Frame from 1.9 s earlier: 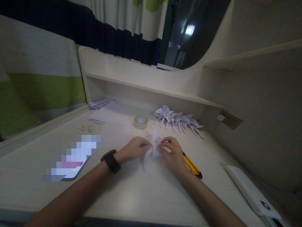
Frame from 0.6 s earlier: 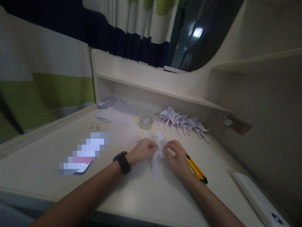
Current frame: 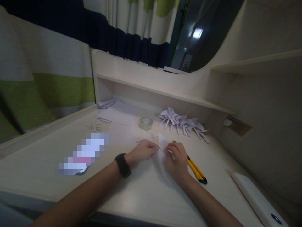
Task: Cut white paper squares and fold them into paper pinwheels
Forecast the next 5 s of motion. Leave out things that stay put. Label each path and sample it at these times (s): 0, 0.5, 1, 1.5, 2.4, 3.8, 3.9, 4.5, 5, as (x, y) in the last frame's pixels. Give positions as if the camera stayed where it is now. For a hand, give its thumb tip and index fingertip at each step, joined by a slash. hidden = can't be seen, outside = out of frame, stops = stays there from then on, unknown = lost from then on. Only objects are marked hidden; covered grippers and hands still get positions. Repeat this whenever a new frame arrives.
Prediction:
left hand: (160, 149)/(157, 157) (161, 150)/(158, 155) (162, 152)/(160, 150) (164, 151)/(163, 151) (167, 153)/(163, 153) (165, 154)/(164, 154) (165, 154)/(163, 154) stops

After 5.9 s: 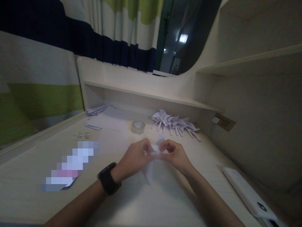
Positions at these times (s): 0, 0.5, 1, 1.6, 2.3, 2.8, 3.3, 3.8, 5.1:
white paper pinwheel: (155, 152) (159, 146) (162, 144) (162, 144) (162, 140) (156, 143) stops
left hand: (157, 155)/(150, 153) (154, 155)/(153, 154) (157, 153)/(155, 153) (157, 150)/(156, 152) (138, 134)/(142, 135) (150, 143)/(155, 139) (152, 145)/(156, 141) (153, 145)/(158, 147) (151, 146)/(156, 143)
right hand: (156, 156)/(161, 150) (157, 156)/(162, 151) (159, 152)/(166, 146) (159, 152)/(166, 147) (171, 146)/(173, 142) (162, 148)/(163, 147) (167, 150)/(162, 146) (165, 151)/(160, 148) (164, 148)/(164, 147)

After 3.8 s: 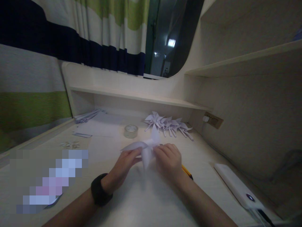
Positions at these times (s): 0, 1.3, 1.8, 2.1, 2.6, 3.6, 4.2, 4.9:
left hand: (144, 148)/(150, 150) (141, 150)/(146, 146) (138, 152)/(142, 150) (136, 147)/(140, 138) (140, 150)/(145, 151) (143, 156)/(143, 140) (141, 145)/(148, 140) (141, 144)/(150, 141)
right hand: (158, 154)/(152, 151) (156, 151)/(155, 150) (160, 162)/(151, 157) (159, 157)/(152, 154) (156, 151)/(155, 154) (157, 147)/(157, 150) (156, 148)/(154, 151) (154, 149)/(155, 153)

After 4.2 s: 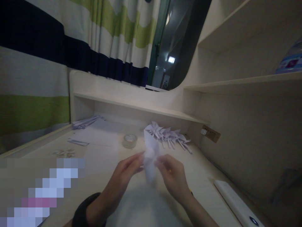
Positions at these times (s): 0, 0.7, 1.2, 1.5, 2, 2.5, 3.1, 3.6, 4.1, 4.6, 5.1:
white paper pinwheel: (151, 158) (151, 159) (151, 159) (151, 159) (151, 159) (153, 161) (152, 162) (149, 168) (150, 169) (144, 166) (143, 170)
left hand: (144, 158)/(151, 153) (144, 157)/(153, 153) (145, 158)/(153, 153) (145, 158)/(152, 153) (145, 159)/(154, 157) (149, 164)/(156, 158) (147, 163)/(154, 158) (145, 166)/(149, 167) (146, 167)/(148, 172) (146, 167)/(148, 170) unknown
right hand: (158, 162)/(156, 164) (155, 163)/(156, 167) (156, 163)/(155, 166) (156, 162)/(155, 166) (156, 163)/(155, 167) (156, 165)/(158, 170) (157, 166)/(157, 169) (152, 170)/(153, 173) (154, 171)/(155, 175) (152, 167)/(153, 168) (156, 172)/(149, 171)

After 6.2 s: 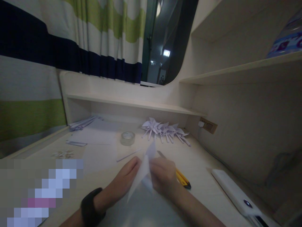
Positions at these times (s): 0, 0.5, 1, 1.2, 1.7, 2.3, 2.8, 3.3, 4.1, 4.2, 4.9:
white paper pinwheel: (144, 167) (142, 164) (144, 166) (144, 165) (144, 168) (151, 161) (162, 148) (165, 147) (152, 164) stops
thin rolled paper stick: (127, 156) (127, 156) (127, 156) (127, 156) (127, 156) hidden hidden (136, 138) (137, 171) (137, 172) (135, 175)
left hand: (142, 163)/(143, 170) (144, 167)/(141, 170) (141, 163)/(146, 163) (141, 161)/(143, 165) (142, 160)/(140, 169) (140, 149)/(140, 157) (139, 148)/(136, 149) (137, 142)/(137, 142) (146, 157)/(150, 150) stops
right hand: (151, 169)/(145, 171) (152, 167)/(145, 168) (151, 168)/(145, 169) (152, 169)/(146, 167) (151, 169)/(146, 170) (154, 160)/(152, 160) (162, 151)/(162, 147) (164, 148)/(164, 147) (158, 156)/(155, 159) stops

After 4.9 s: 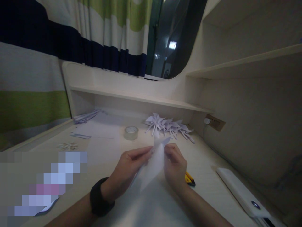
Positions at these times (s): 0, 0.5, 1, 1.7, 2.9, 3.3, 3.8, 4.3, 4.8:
thin rolled paper stick: (140, 170) (139, 174) (138, 176) (140, 176) (139, 176) (132, 184) (135, 188) (133, 194) (132, 192)
left hand: (152, 155)/(155, 146) (153, 156)/(155, 149) (151, 155)/(155, 150) (148, 159)/(156, 153) (146, 155)/(152, 156) (144, 157)/(151, 156) (144, 158)/(150, 157) (144, 158)/(151, 158) (146, 161)/(150, 160)
right hand: (162, 152)/(160, 154) (163, 153)/(159, 154) (162, 156)/(158, 154) (160, 156)/(156, 156) (161, 159)/(156, 157) (159, 160)/(153, 159) stops

